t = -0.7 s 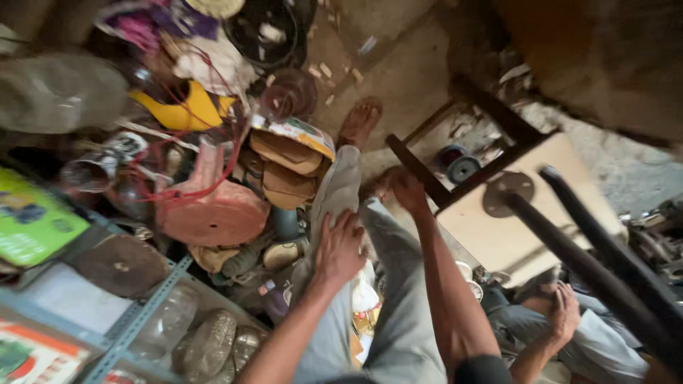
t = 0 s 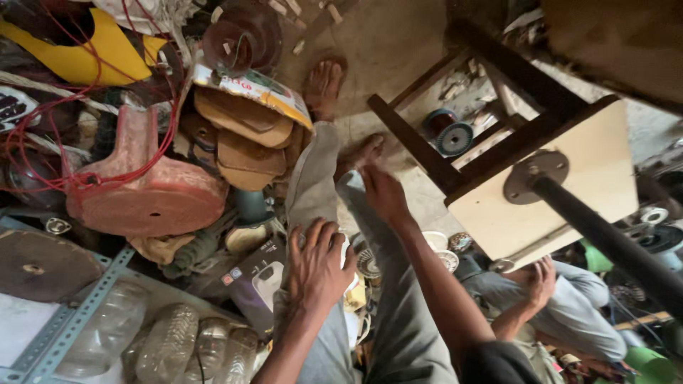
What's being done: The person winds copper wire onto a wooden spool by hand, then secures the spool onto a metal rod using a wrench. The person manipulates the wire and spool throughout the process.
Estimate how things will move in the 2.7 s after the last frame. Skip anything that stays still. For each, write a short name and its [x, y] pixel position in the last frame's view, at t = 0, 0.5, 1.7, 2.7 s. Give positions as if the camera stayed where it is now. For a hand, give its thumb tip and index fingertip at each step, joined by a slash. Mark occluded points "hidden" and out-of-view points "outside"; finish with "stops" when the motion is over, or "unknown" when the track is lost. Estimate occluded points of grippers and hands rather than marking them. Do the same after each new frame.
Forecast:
thin copper wire strand: hidden [411, 256] outside outside
left hand: [351, 247]/[340, 237] [348, 248]/[353, 231] outside outside
right hand: [364, 174]/[365, 168] [382, 334]/[377, 326] outside outside

